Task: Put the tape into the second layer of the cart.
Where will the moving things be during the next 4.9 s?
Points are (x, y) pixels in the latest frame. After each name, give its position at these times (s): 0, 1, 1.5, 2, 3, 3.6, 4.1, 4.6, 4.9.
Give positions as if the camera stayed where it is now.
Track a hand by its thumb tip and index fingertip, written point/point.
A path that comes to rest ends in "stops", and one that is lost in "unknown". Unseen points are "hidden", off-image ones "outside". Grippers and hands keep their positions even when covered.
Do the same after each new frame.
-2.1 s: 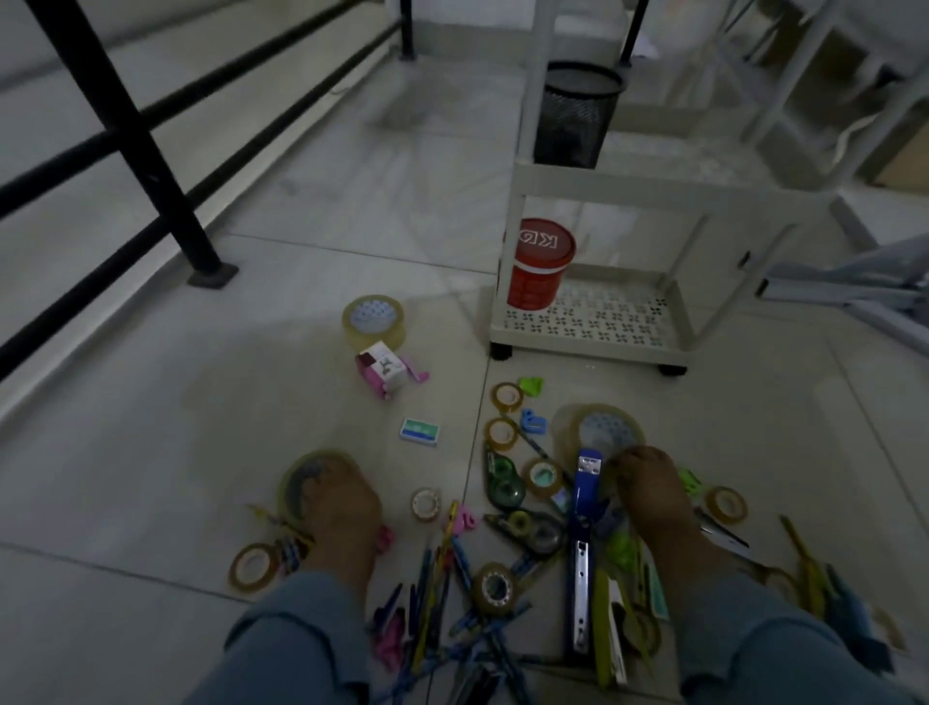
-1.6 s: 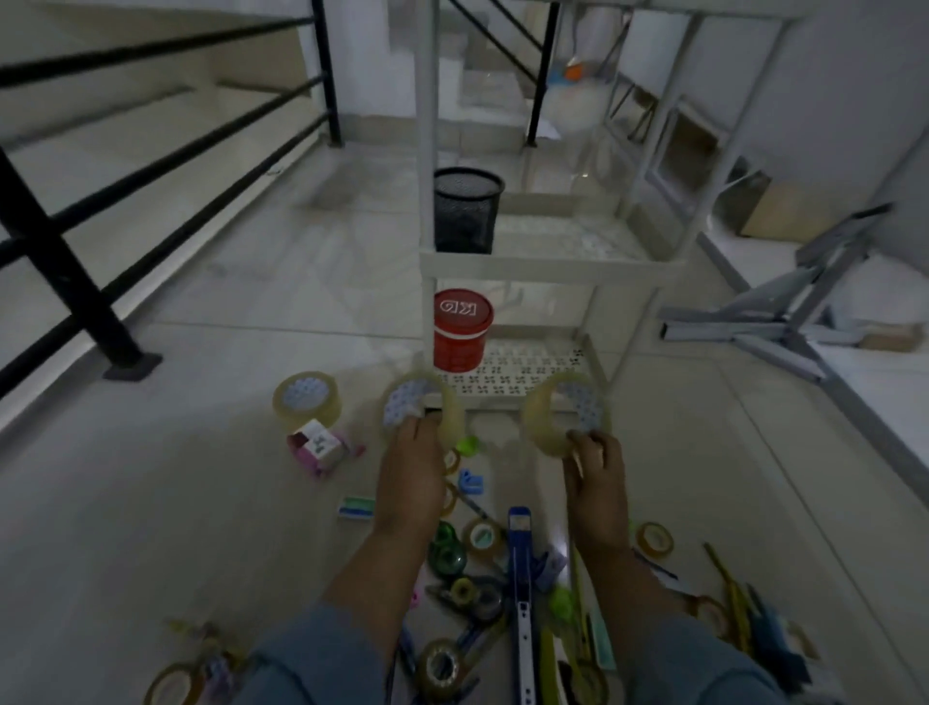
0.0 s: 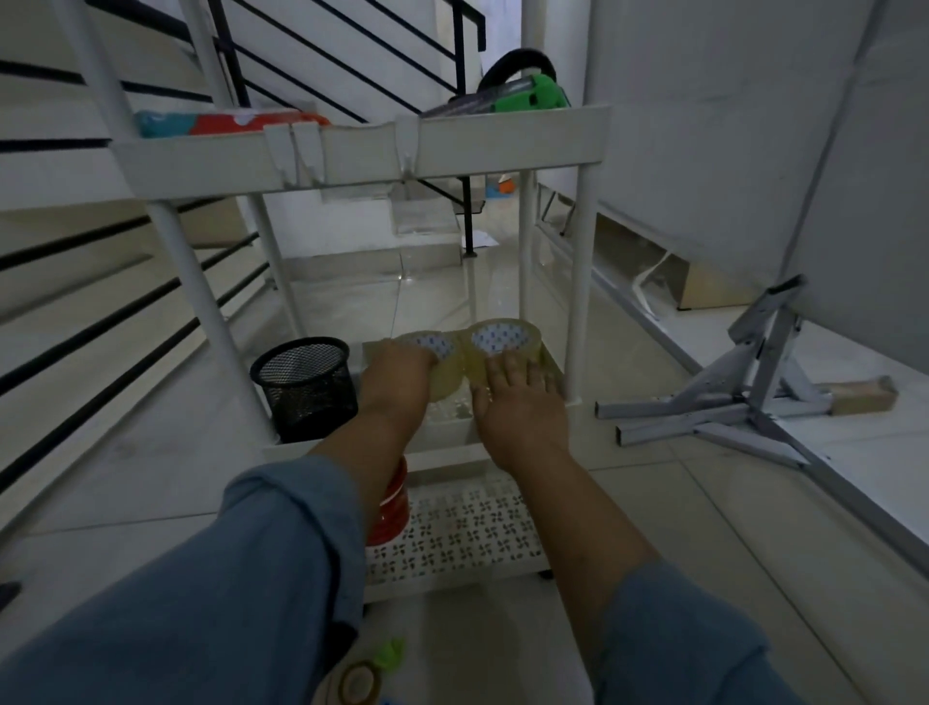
large clear packing tape roll: (175, 630) (175, 630) (175, 630) (194, 615) (429, 339) (460, 313) stops
left hand: (414, 364)/(426, 353) (422, 435)/(423, 408) (226, 676)/(214, 640) (220, 635)/(218, 627) (432, 375)/(448, 342) (465, 315)/(465, 300) (462, 322)/(466, 301) (435, 534)/(422, 470) outside/(283, 681)
right hand: (478, 378)/(493, 345) (455, 433)/(478, 401) outside/(406, 647) outside/(426, 668) (503, 442)/(513, 397) (487, 446)/(502, 402) (490, 443)/(503, 400) (459, 508)/(466, 448) (409, 673)/(407, 633)

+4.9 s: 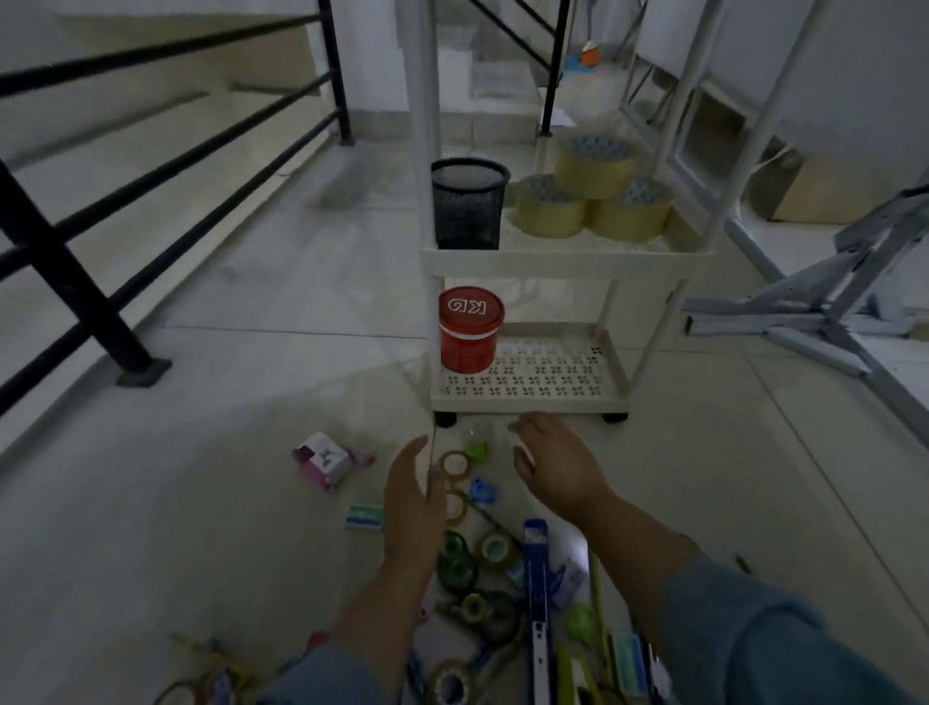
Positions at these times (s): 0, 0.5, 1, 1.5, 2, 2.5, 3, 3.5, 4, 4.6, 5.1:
small amber tape roll: (496, 549) (496, 549) (490, 545) (652, 514) (679, 543) (674, 540) (540, 442) (531, 443) (539, 367) (635, 236) (640, 246)
small amber tape roll: (453, 506) (453, 503) (454, 475) (459, 466) (489, 463) (508, 470) (511, 459) (508, 460) (518, 384) hidden hidden
small amber tape roll: (454, 465) (454, 465) (454, 465) (462, 462) (499, 462) (522, 468) (522, 453) (517, 454) (528, 378) hidden hidden
small amber tape roll: (680, 547) (680, 547) (680, 547) (678, 548) (676, 548) (610, 502) (532, 447) (524, 449) (534, 371) hidden hidden
left hand: (432, 461)/(424, 434) (461, 509)/(459, 487) (459, 488)/(450, 454) (462, 474)/(453, 453) (504, 468)/(490, 435) (530, 473)/(512, 448) (516, 436)/(528, 436) (511, 434)/(531, 437) (496, 331)/(554, 366) (589, 264)/(572, 228) (594, 266)/(574, 222)
right hand: (519, 445)/(513, 423) (539, 537)/(532, 523) (494, 584)/(493, 570) (624, 519)/(646, 516) (675, 556)/(688, 548) (672, 546)/(679, 541) (535, 464)/(529, 425) (519, 470)/(515, 424) (529, 401)/(515, 352) (620, 224)/(630, 211) (628, 225)/(640, 206)

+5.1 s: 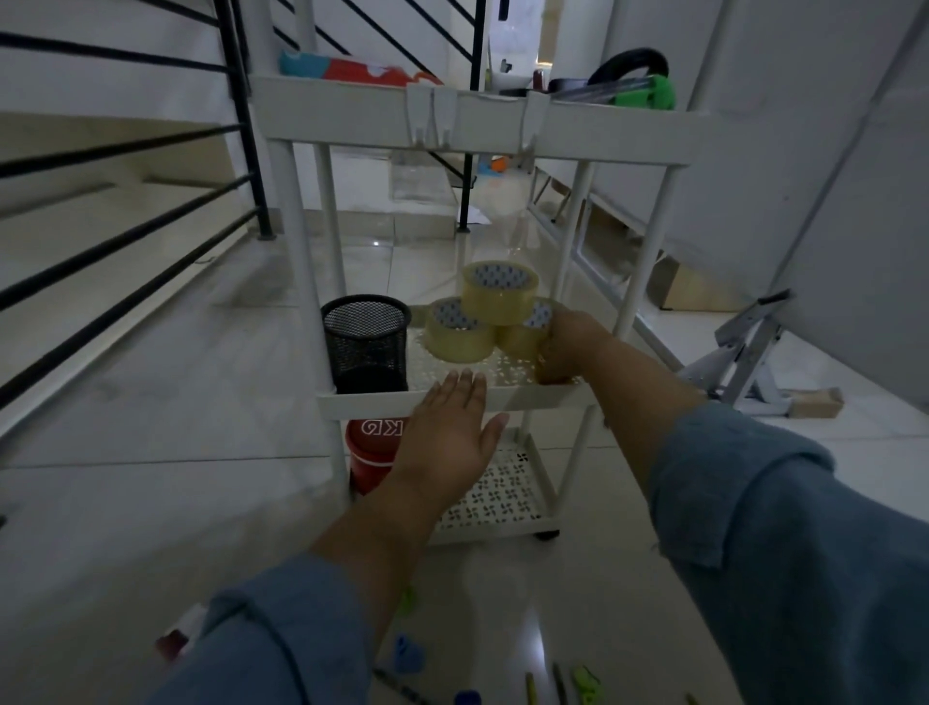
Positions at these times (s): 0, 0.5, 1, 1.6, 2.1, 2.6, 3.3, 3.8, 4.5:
small amber tape roll: (549, 369) (555, 364) (573, 355) stops
left hand: (501, 408)/(480, 359) (504, 405)/(484, 361) (544, 305)/(564, 325) (561, 268)/(574, 319) (566, 274)/(578, 321) (574, 407)/(575, 413) outside outside outside
right hand: (533, 355)/(543, 334) (538, 342)/(550, 316) (651, 364)/(627, 351) (645, 372)/(615, 358) (645, 373)/(616, 359) (641, 499)/(639, 514) outside outside outside

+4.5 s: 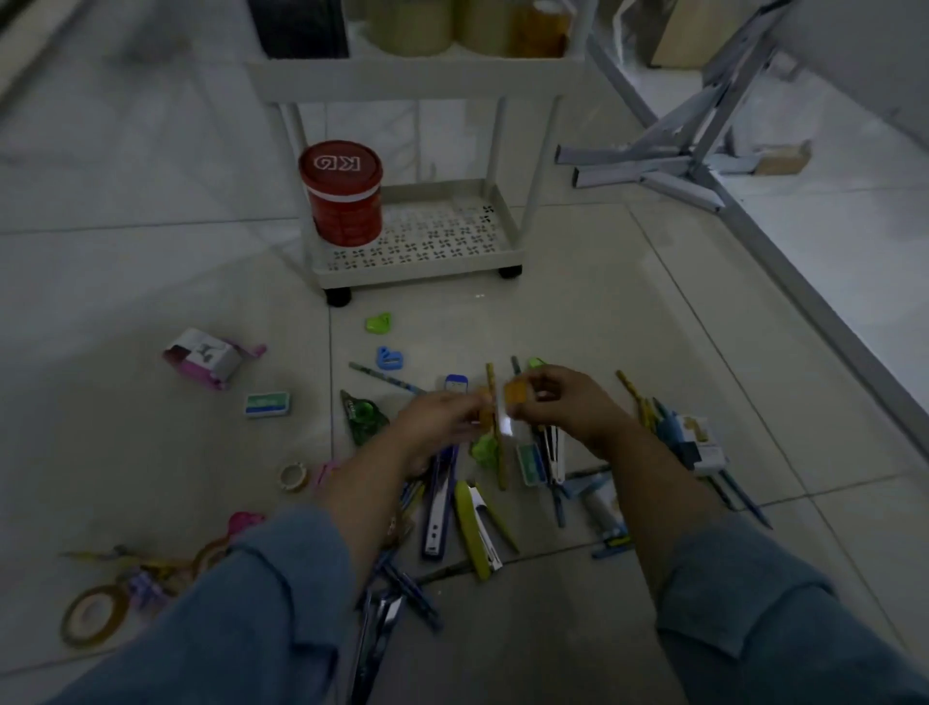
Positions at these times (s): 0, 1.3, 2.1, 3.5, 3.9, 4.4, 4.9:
small amber tape roll: (518, 394) (414, 376) (401, 341) (497, 21) (493, 38) (501, 34) (503, 36)
small amber tape roll: (512, 395) (407, 379) (391, 344) hidden hidden hidden hidden
small amber tape roll: (486, 411) (401, 381) (384, 348) hidden hidden hidden hidden
small amber tape roll: hidden (381, 479) (371, 355) hidden hidden hidden hidden
left hand: (491, 396)/(492, 410) (387, 473)/(376, 471) (373, 342)/(379, 348) outside/(488, 18) outside/(480, 23) outside outside/(499, 1)
right hand: (510, 410)/(512, 383) (400, 396)/(402, 365) (384, 374)/(377, 328) (630, 13)/outside (596, 50)/(605, 34) (596, 41)/(597, 29) (597, 43)/(597, 30)

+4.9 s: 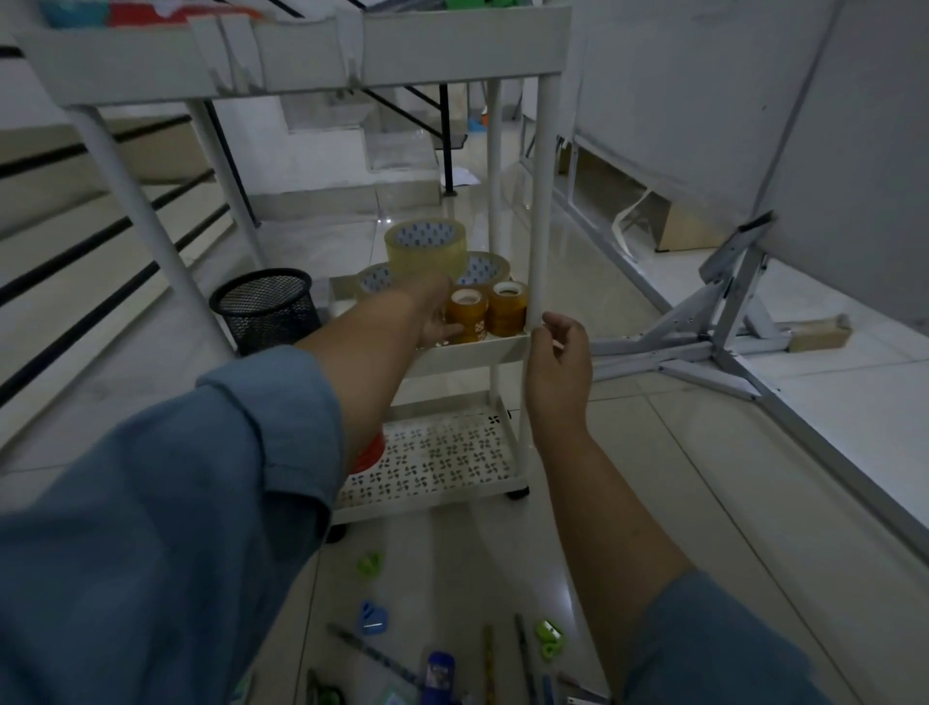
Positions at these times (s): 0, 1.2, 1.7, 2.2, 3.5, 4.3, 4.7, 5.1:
small amber tape roll: outside outside outside outside outside (322, 607) (364, 374) (414, 318)
small amber tape roll: hidden hidden outside outside outside (315, 608) (360, 367) (416, 311)
tiny pale tape roll: outside outside outside hidden (247, 667) (332, 584) (371, 348) (422, 301)
left hand: (452, 287)/(460, 288) outside outside outside (210, 689)/(239, 678) (319, 581)/(329, 591) (359, 351)/(366, 360) (421, 299)/(412, 305)
right hand: (546, 326)/(548, 311) outside outside outside (231, 700)/(241, 643) (302, 642)/(306, 574) (415, 349)/(437, 317) (538, 320)/(551, 315)

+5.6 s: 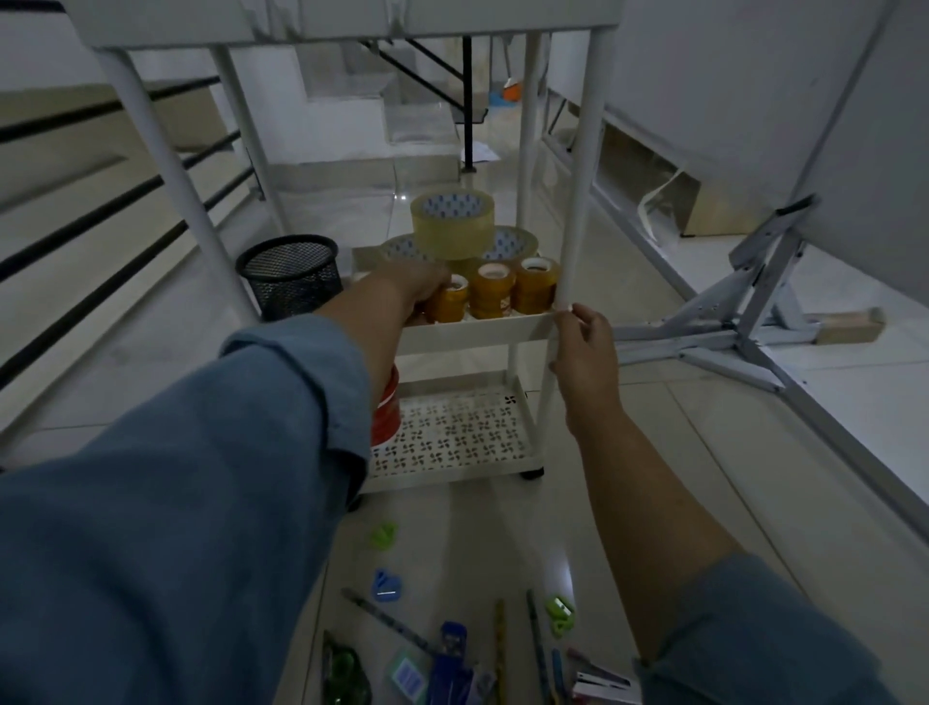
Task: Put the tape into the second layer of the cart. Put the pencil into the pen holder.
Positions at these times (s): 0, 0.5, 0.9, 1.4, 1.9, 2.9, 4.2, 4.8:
bunch of blue and yellow pencils: (539, 647) (539, 647) (539, 647) (539, 647) (536, 637) (528, 585) (534, 617) outside
bunch of blue patterned pencils: (389, 621) (389, 621) (389, 621) (389, 621) (389, 621) (422, 623) outside outside
left hand: (453, 276)/(447, 285) (436, 275)/(438, 291) (433, 260)/(433, 268) (373, 419)/(385, 398) outside/(395, 673) (389, 622)/(400, 598) outside outside
right hand: (564, 306)/(570, 304) (567, 307)/(570, 306) (563, 308)/(564, 308) (517, 483)/(513, 482) (546, 682)/(558, 646) (536, 597)/(533, 588) (526, 672)/(550, 669) outside

